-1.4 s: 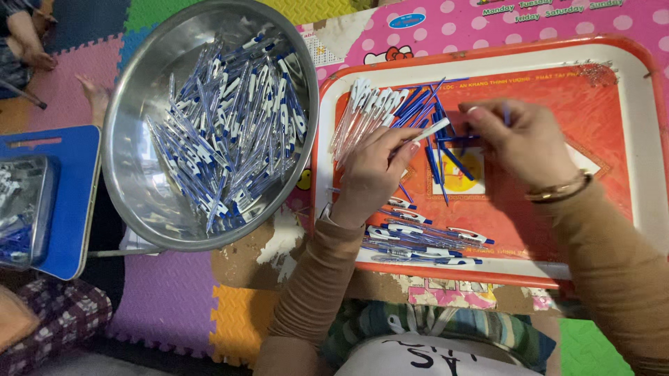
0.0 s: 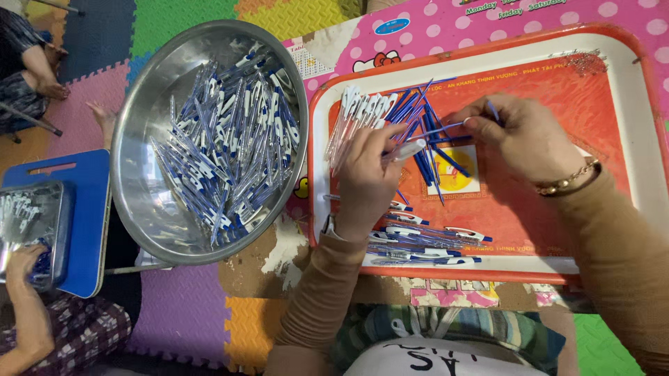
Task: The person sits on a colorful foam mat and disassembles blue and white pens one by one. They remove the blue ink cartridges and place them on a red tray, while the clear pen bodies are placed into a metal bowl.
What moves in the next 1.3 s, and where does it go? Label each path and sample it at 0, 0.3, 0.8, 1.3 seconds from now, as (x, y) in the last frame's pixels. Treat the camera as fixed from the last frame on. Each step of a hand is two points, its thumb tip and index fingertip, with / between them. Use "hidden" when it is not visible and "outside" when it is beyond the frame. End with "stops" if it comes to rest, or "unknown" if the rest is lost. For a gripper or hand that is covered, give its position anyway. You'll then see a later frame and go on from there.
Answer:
clear pen barrel with white clip: (403, 151) (383, 142) (397, 139) (344, 105)
thin blue ink cartridge: (437, 129) (433, 129) (417, 138) hidden
short blue pen part: (493, 111) (483, 112) (445, 140) (616, 50)
left hand: (403, 150)/(405, 129) (376, 145)/(383, 142) (404, 146)/(396, 146) (355, 132)/(346, 100)
right hand: (466, 121)/(456, 126) (463, 119)/(456, 118) (442, 143)/(440, 133) (584, 58)/(577, 62)

